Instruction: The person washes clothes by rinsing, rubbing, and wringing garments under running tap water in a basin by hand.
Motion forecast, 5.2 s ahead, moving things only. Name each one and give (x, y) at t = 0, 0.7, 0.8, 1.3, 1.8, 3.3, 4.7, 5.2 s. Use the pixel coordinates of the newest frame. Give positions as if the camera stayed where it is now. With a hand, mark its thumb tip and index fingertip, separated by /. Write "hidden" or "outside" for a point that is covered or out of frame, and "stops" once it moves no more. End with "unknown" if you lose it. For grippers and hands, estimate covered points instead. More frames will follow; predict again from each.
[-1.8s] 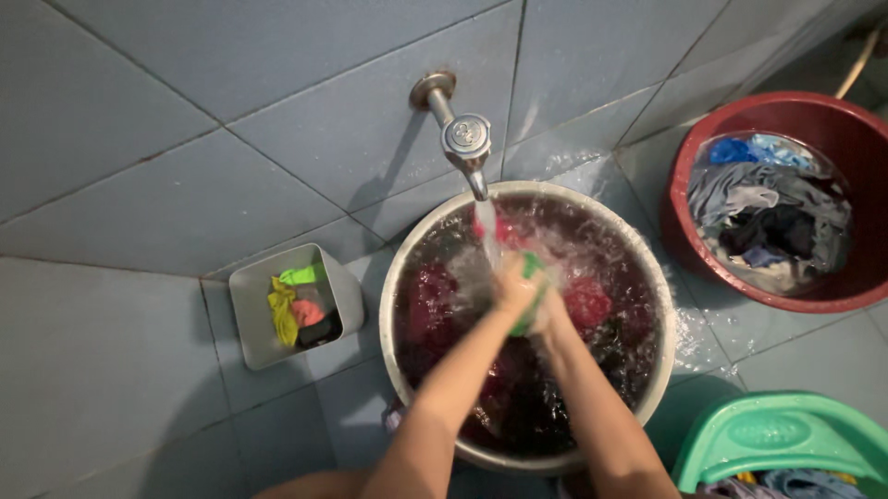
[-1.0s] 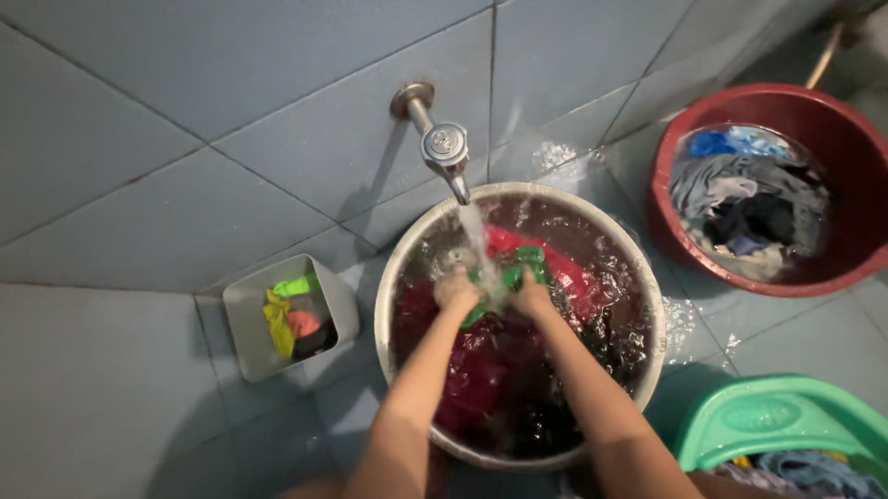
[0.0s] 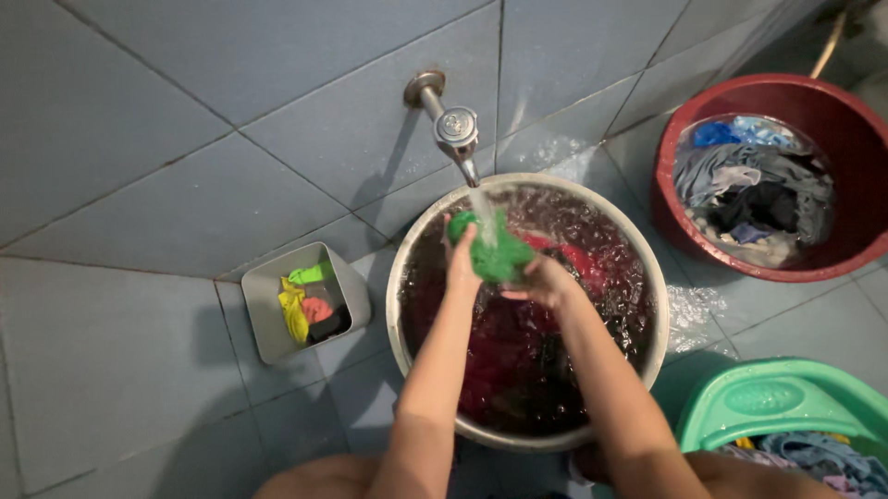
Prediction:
green garment: (494, 251) (489, 271) (489, 290) (518, 368) (705, 216) (794, 232) stops
bright red garment: (572, 263) (572, 263) (572, 263) (572, 263) (540, 230) (536, 257) (524, 264) (481, 246)
left hand: (465, 227)/(469, 220) (465, 235)/(487, 231) (475, 236)/(501, 238) (541, 374)/(537, 375) (509, 225)/(502, 209) (516, 248)/(515, 248) (495, 288)/(489, 283) (465, 229)/(459, 229)
right hand: (519, 271)/(519, 241) (485, 266)/(490, 251) (487, 288)/(470, 262) (492, 421)/(493, 409) (700, 227)/(718, 214) (556, 254)/(543, 259) (509, 273)/(537, 251) (493, 260)/(490, 248)

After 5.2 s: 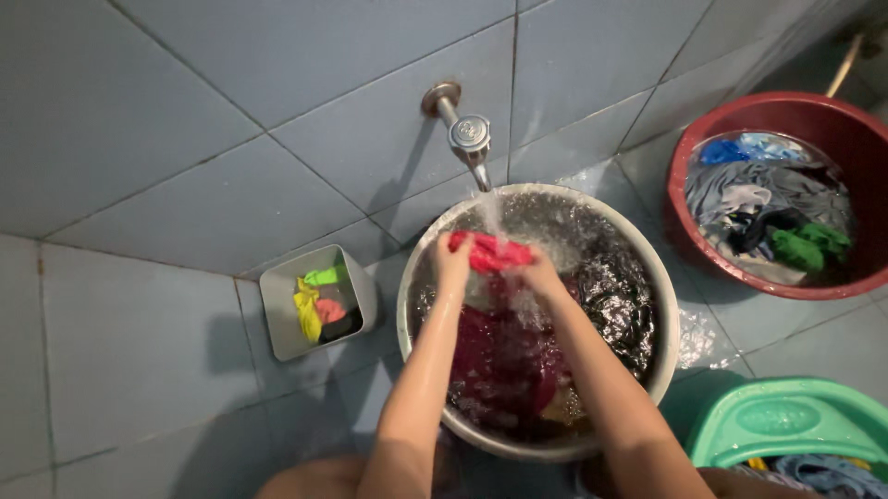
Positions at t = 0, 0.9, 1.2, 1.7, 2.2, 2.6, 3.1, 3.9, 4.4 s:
bright red garment: (491, 252) (501, 283) (517, 357) (663, 229) (743, 214) stops
maroon garment: (499, 360) (499, 360) (499, 360) (499, 360) (485, 318) (496, 316) (508, 293) (506, 286) (494, 278)
left hand: (476, 236)/(470, 237) (490, 243)/(506, 238) (536, 332)/(539, 329) (522, 302)/(510, 287) (473, 279)/(471, 269) (485, 321)/(476, 290) (441, 254)/(428, 235) (484, 304)/(475, 295) (448, 265)/(457, 261)
right hand: (503, 268)/(500, 256) (497, 274)/(493, 261) (486, 413)/(477, 403) (670, 226)/(663, 216) (528, 316)/(522, 315) (516, 355)/(518, 334) (564, 251)/(583, 239) (524, 303)/(530, 297) (555, 272)/(541, 255)

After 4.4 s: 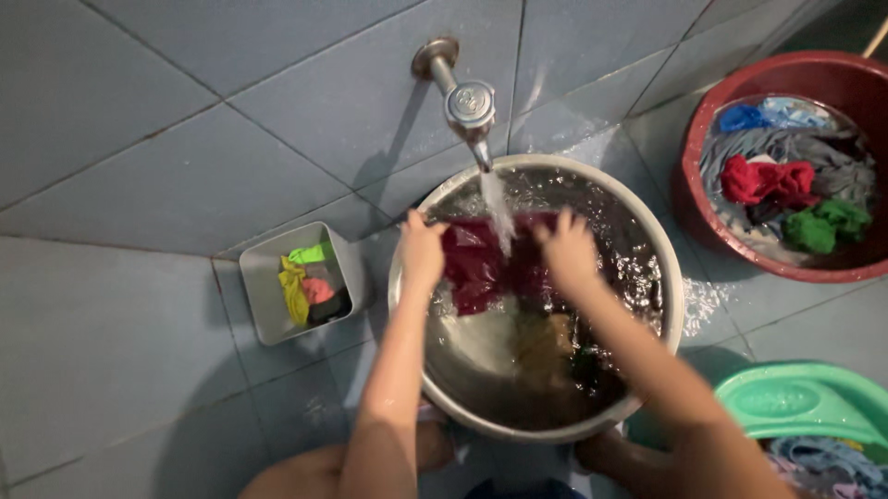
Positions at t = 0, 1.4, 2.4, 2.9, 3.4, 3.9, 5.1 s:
maroon garment: (495, 256) (571, 426) (452, 220) (525, 218) (491, 251) (494, 314) (748, 205)
tan brown garment: (544, 347) (544, 347) (544, 347) (544, 347) (544, 347) (544, 347) (494, 304)
left hand: (443, 236)/(452, 232) (574, 121)/(546, 94) (386, 244)/(372, 220) (512, 205)/(510, 170) (474, 236)/(478, 219) (500, 247)/(519, 253) (480, 280)/(464, 262)

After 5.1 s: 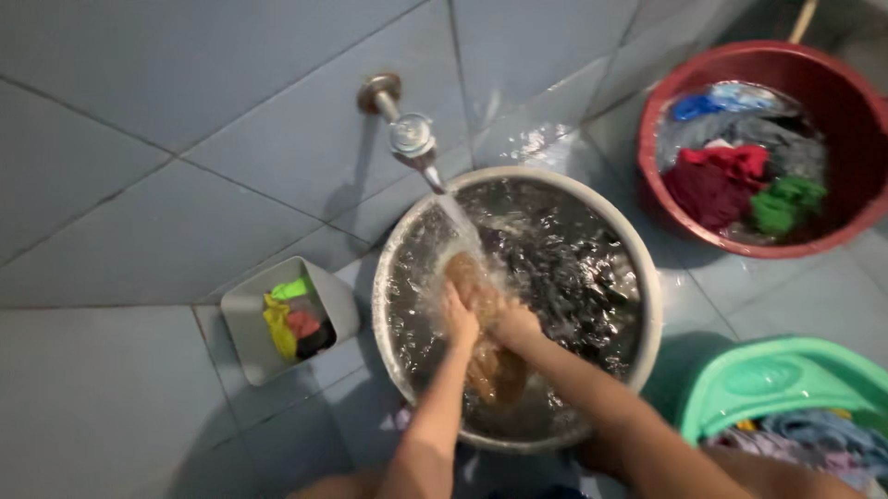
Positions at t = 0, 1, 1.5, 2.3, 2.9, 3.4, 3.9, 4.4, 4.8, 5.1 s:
tan brown garment: (483, 319) (495, 272) (498, 259) (510, 276) (513, 250) (513, 274) (498, 254) (511, 263) (522, 270) (505, 251)
left hand: (468, 295)/(450, 280) (507, 295)/(469, 278) (450, 270)/(460, 275) (539, 297)/(531, 284) (476, 263)/(456, 249) (553, 300)/(550, 300) (470, 236)/(453, 234) (538, 289)/(535, 284) (507, 237)/(500, 240) (483, 263)/(464, 251)
right hand: (493, 322)/(512, 315) (517, 226)/(525, 237) (570, 172)/(581, 170) (512, 251)/(508, 250) (509, 281)/(530, 253) (510, 261)/(511, 258) (521, 249)/(535, 242) (509, 260)/(513, 257) (537, 243)/(533, 247) (508, 272)/(541, 244)

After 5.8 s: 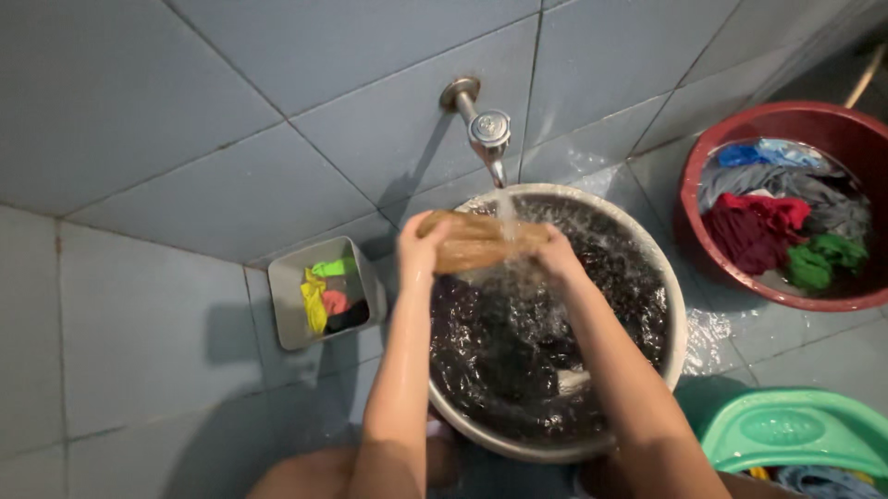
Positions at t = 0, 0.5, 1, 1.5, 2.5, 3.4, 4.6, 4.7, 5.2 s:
tan brown garment: (479, 240) (521, 254) (520, 268) (597, 234) (741, 170) (719, 172) stops
dark gray garment: hidden hidden hidden hidden (499, 351) (514, 309) (515, 304) (515, 300) (461, 237)
left hand: (453, 225)/(441, 215) (480, 230)/(501, 226) (484, 237)/(520, 239) (533, 356)/(536, 362) (493, 315)/(462, 309) (469, 266)/(463, 242) (485, 289)/(471, 275) (492, 274)/(483, 261) (430, 229)/(417, 207)
right hand: (519, 251)/(524, 229) (544, 275)/(539, 243) (536, 259)/(536, 241) (488, 406)/(480, 394) (655, 208)/(695, 191) (564, 292)/(586, 307) (533, 304)/(548, 284) (522, 305)/(538, 275) (508, 249)/(514, 222)

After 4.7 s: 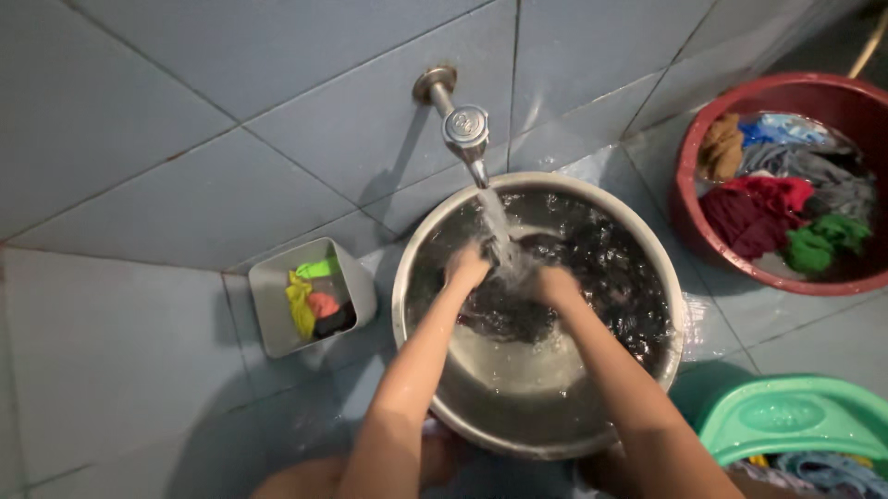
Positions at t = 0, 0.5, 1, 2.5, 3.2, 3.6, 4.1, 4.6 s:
dark gray garment: (511, 288) (452, 226) (515, 259) (732, 171) (769, 207) stops
black garment: (622, 284) (622, 284) (622, 284) (500, 288) (492, 330) (503, 307) (514, 287) (506, 295)
left hand: (485, 264)/(476, 251) (417, 222)/(404, 199) (495, 237)/(491, 207) (486, 272)/(474, 248) (478, 316)/(463, 314) (400, 261)/(393, 253) (423, 251)/(418, 236) (471, 293)/(469, 288)
right hand: (517, 294)/(533, 263) (500, 239)/(505, 211) (542, 234)/(520, 224) (712, 190)/(733, 170) (509, 332)/(508, 312) (592, 302)/(601, 279) (608, 280)/(636, 273) (545, 292)/(542, 282)

